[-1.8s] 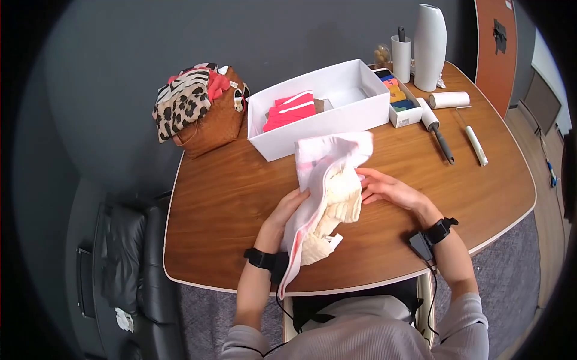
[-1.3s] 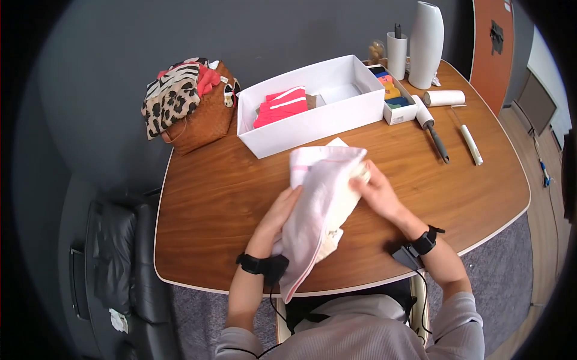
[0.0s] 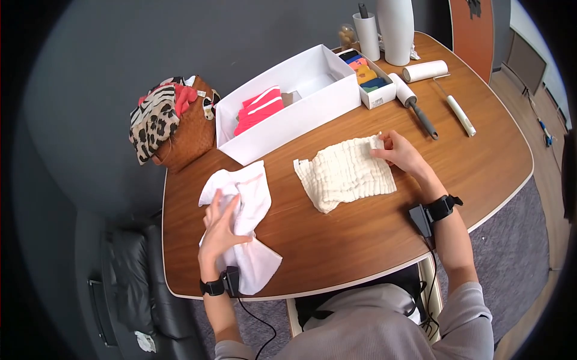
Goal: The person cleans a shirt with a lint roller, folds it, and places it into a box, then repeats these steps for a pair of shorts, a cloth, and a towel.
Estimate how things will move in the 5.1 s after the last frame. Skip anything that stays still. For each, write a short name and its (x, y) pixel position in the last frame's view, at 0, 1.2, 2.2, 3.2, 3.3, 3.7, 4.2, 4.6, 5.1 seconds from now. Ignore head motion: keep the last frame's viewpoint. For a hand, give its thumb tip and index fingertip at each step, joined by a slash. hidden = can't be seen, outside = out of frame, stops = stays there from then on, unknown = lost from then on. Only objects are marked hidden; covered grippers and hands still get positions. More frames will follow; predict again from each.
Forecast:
pale pink towel: (243, 220) (226, 225) stops
cream muslin cloth: (347, 173) (346, 175) (345, 181) (346, 181) (344, 181) (354, 153) (354, 157) (353, 156) (327, 228)
left hand: (247, 244)/(242, 200) (270, 215)/(263, 198) (264, 135)/(257, 128) (312, 184)/(296, 181) (315, 186)/(300, 180) (304, 147)/(300, 141) (315, 148)/(308, 137) (307, 146)/(306, 127) (279, 184)/(284, 176)
right hand: (374, 152)/(381, 140) (377, 158)/(381, 150) (384, 95)/(384, 88) (383, 161)/(391, 152) (376, 168)/(384, 157) (396, 143)/(391, 131) (393, 150)/(399, 140) (398, 147)/(401, 141) (362, 214)/(343, 197)

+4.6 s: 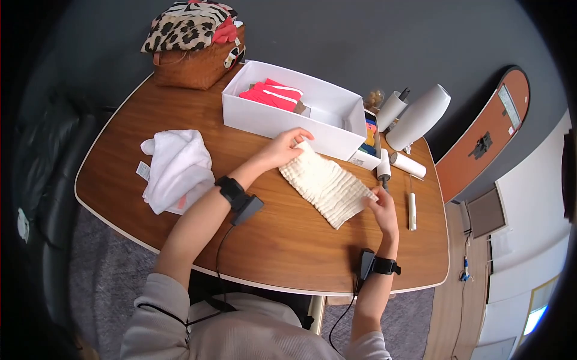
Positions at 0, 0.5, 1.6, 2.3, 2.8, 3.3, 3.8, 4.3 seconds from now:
cream muslin cloth: (326, 185) (274, 228) (303, 216) (295, 210) stops
large white-handled lint roller: (410, 178) (410, 178) (410, 178) (410, 179) (440, 162) (288, 198) (286, 198) (306, 204)
left hand: (299, 153)/(310, 140) (270, 166)/(273, 163) (268, 206)/(278, 175) (243, 216)/(253, 175) (241, 223)/(261, 184) (242, 216)/(260, 173) unknown
right hand: (363, 202)/(367, 199) (311, 234)/(304, 210) (342, 226)/(345, 186) (406, 215)/(418, 216) (430, 207)/(426, 209) (344, 213)/(345, 205) (367, 199)/(355, 185) (358, 195)/(354, 195)

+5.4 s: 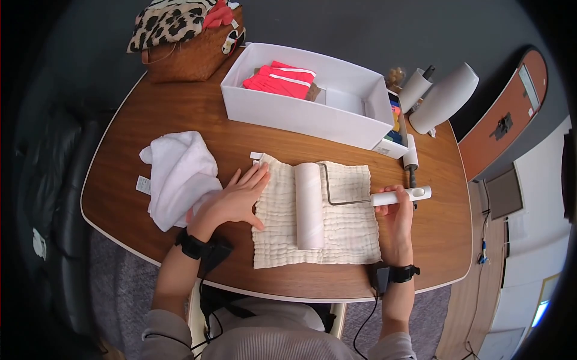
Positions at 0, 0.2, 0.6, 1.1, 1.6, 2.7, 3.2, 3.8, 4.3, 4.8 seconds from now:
cream muslin cloth: (317, 214) (317, 214) (317, 214) (320, 207) (310, 208) (314, 218) (307, 216) (303, 205) (298, 215) (300, 218)
large white-handled lint roller: (333, 202) (359, 203) (398, 207) (393, 203) (406, 190) (362, 185) (389, 194) (411, 198) (348, 199) (387, 202)
right hand: (402, 187)/(388, 191) (424, 185)/(413, 188) (451, 195)/(445, 197) (452, 193)/(441, 193) (457, 199)/(447, 195) (408, 182)/(396, 183) (436, 190)/(426, 189) (460, 200)/(451, 199) (402, 186)/(388, 187) (441, 191)/(428, 191)

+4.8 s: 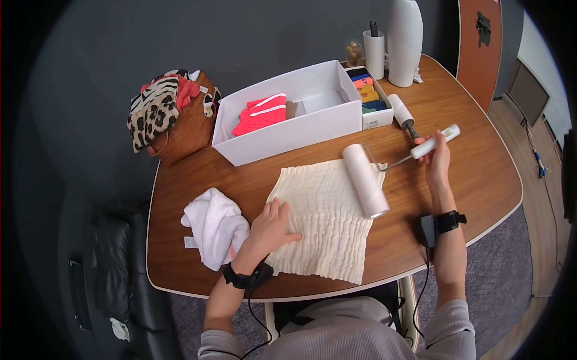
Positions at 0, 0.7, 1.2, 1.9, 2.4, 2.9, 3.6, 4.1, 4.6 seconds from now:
cream muslin cloth: (323, 220) (319, 237) (317, 219) (315, 213) (322, 217) (320, 214) (323, 222) (327, 220) (321, 221)
large white-handled lint roller: (383, 170) (366, 192) (339, 192) (405, 158) (364, 191) (413, 165) (350, 203) (412, 170) (372, 201)
left hand: (298, 238)/(285, 206) (296, 249)/(297, 207) (306, 236)/(285, 195) (309, 230)/(280, 210) (293, 243)/(296, 200) (292, 244)/(301, 211) (309, 244)/(311, 218) (298, 243)/(306, 221) (294, 247)/(299, 202)
right hand: (438, 131)/(427, 137) (424, 137)/(410, 144) (395, 145)/(383, 154) (459, 131)/(447, 135) (415, 135)/(404, 145) (466, 128)/(455, 133) (402, 142)/(390, 152) (461, 128)/(451, 134) (415, 138)/(403, 147)

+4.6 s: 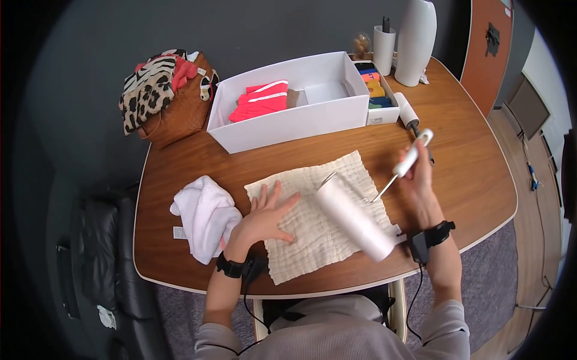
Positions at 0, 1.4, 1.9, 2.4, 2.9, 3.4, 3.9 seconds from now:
cream muslin cloth: (319, 217) (316, 214) (313, 213) (307, 211) (304, 210) (315, 224) (309, 221)
large white-handled lint roller: (373, 201) (340, 188) (408, 166) (381, 177) (368, 184) (400, 161) (346, 179)
left hand: (289, 243)/(297, 196) (292, 239)/(303, 199) (291, 243)/(297, 198) (302, 233)/(299, 202) (290, 239)/(287, 194) (294, 235)/(300, 208) (276, 241)/(289, 195)
right hand: (422, 140)/(410, 148) (405, 143)/(391, 154) (457, 135)/(451, 139) (436, 138)/(429, 143) (418, 139)/(413, 145) (455, 135)/(448, 138) (405, 144)/(395, 150)

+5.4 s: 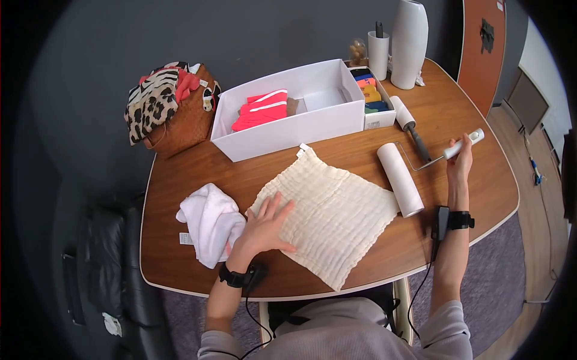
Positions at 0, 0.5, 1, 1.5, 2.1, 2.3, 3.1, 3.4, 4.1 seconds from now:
large white-handled lint roller: (417, 170) (341, 214) (398, 178) (424, 159) (342, 200) (345, 200) (425, 169) (338, 196) (300, 209)
left hand: (292, 253)/(291, 202) (309, 250)/(289, 201) (300, 253)/(289, 201) (311, 242)/(317, 201) (300, 235)/(291, 195) (293, 248)/(287, 200) (281, 249)/(284, 202) (280, 250)/(282, 204) (281, 248)/(277, 202)
right hand: (464, 134)/(458, 138) (390, 154)/(382, 161) (443, 134)/(436, 139) (473, 135)/(465, 138) (398, 152)/(389, 160) (399, 150)/(390, 160) (478, 133)/(471, 137) (395, 130)/(387, 139) (322, 165)/(323, 162)

